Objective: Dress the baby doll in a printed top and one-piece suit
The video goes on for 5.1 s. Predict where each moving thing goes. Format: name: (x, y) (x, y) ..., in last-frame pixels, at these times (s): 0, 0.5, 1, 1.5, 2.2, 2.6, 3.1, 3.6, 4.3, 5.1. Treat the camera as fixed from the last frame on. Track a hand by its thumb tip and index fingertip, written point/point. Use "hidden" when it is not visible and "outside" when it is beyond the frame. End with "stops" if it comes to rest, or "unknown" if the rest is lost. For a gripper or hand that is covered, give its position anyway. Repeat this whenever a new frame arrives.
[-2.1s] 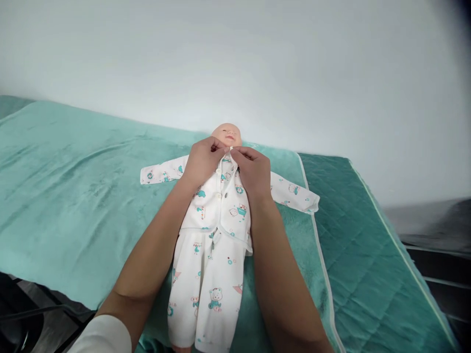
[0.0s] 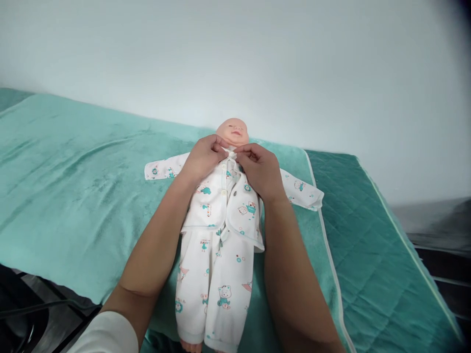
left hand: (226, 155)/(230, 149) (225, 154)/(237, 153) (222, 155)/(236, 157) (231, 156)/(235, 158) (230, 154)/(234, 159) (229, 153)/(229, 155) (229, 152)/(236, 151) (224, 175)/(225, 176) (231, 171)/(229, 173) (230, 176)/(227, 177)
right hand: (240, 156)/(236, 155) (245, 157)/(237, 155) (245, 161)/(235, 161) (245, 161)/(235, 161) (247, 160)/(235, 161) (247, 160)/(234, 159) (243, 160)/(233, 154) (229, 184)/(235, 173) (237, 175)/(235, 175) (227, 186)/(233, 176)

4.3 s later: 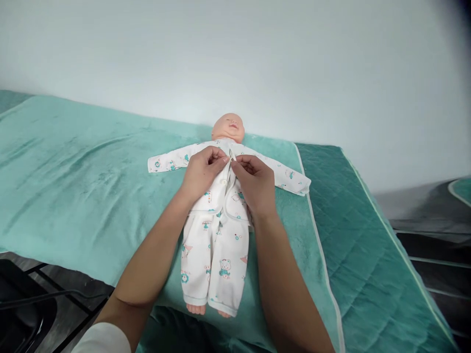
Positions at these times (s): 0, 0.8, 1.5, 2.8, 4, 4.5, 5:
left hand: (228, 158)/(226, 160) (227, 162)/(224, 164) (227, 163)/(225, 160) (223, 184)/(217, 184) (228, 182)/(219, 188) (225, 184)/(215, 197) (230, 186)/(214, 196)
right hand: (233, 161)/(232, 162) (225, 172)/(230, 164) (223, 175)/(225, 164) (229, 188)/(240, 198) (227, 173)/(227, 193) (229, 172)/(228, 191) (231, 171)/(228, 183)

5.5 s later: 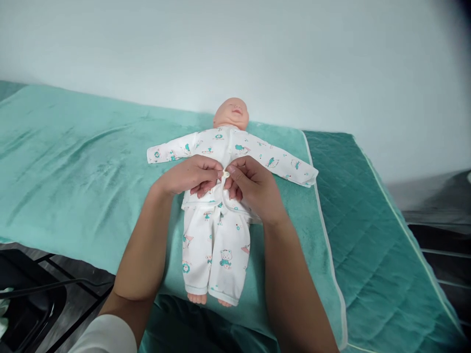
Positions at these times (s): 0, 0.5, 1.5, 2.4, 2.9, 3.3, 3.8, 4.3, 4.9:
white printed baby pants: (216, 252) (216, 252) (216, 252) (216, 252) (216, 252) (214, 248) (213, 253) (213, 245) (214, 241)
left hand: (217, 182)/(214, 187) (215, 185)/(218, 190) (196, 142)/(199, 143) (143, 156)/(146, 139) (157, 173)/(159, 153) (188, 272)/(194, 260) (192, 299)/(200, 293) (190, 292)/(193, 284) (166, 265)/(170, 257)
right hand: (227, 165)/(228, 172) (225, 165)/(227, 174) (253, 156)/(244, 155) (284, 184)/(298, 171) (269, 193)/(273, 175) (230, 289)/(233, 276) (235, 310)/(234, 319) (240, 300)/(241, 301) (267, 267)/(267, 252)

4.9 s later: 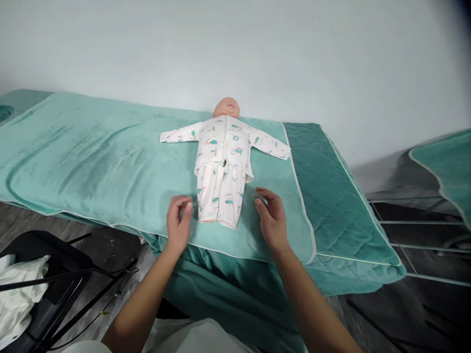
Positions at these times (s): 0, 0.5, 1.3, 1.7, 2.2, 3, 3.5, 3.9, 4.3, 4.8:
white printed baby pants: (220, 195) (220, 195) (222, 188) (222, 189) (222, 189) (222, 189) (222, 189) (222, 189) (222, 189) (221, 183)
left hand: (190, 204)/(191, 201) (196, 148)/(195, 150) (211, 139)/(209, 136) (176, 133)/(183, 132) (158, 131)/(162, 128) (182, 146)/(178, 133) (180, 145)/(172, 134) (185, 155)/(181, 144) (197, 179)/(199, 173) (214, 214)/(213, 201)
right hand: (258, 200)/(258, 194) (250, 154)/(247, 155) (250, 140)/(243, 138) (277, 135)/(263, 136) (308, 145)/(296, 143) (271, 155)/(280, 146) (272, 156)/(283, 147) (263, 166)/(273, 153) (245, 201)/(250, 185) (222, 212)/(216, 204)

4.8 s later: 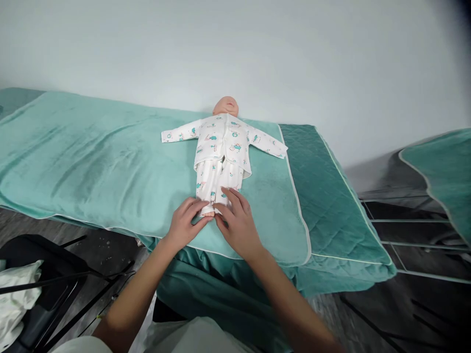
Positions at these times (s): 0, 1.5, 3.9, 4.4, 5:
crumpled cream one-piece suit: (17, 295) (17, 295) (192, 190) (282, 175) (311, 200)
left hand: (211, 217)/(210, 204) (210, 221)/(215, 216) (172, 203)/(160, 179) (206, 202)/(204, 181) (205, 150)/(210, 144)
right hand: (219, 214)/(213, 207) (234, 221)/(231, 217) (220, 196)/(206, 169) (318, 157)/(271, 155) (302, 175)/(321, 158)

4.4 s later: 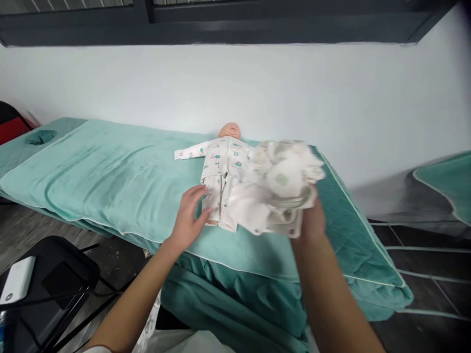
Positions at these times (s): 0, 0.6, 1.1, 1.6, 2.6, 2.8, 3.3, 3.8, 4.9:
crumpled cream one-piece suit: (276, 188) (313, 215) stops
left hand: (210, 208)/(208, 190) (211, 166)/(215, 161) (228, 140)/(233, 137) (228, 140)/(232, 138) (228, 140)/(233, 138) (228, 141)/(236, 139) (228, 143)/(239, 139) (229, 140)/(236, 137) (228, 147)/(232, 146)
right hand: (297, 172)/(264, 170) (296, 189)/(312, 175) (234, 143)/(234, 139) (233, 143)/(231, 139) (233, 144)/(235, 137) (233, 144)/(234, 136) (233, 144)/(234, 135) (233, 144)/(234, 136) (236, 148)/(231, 149)

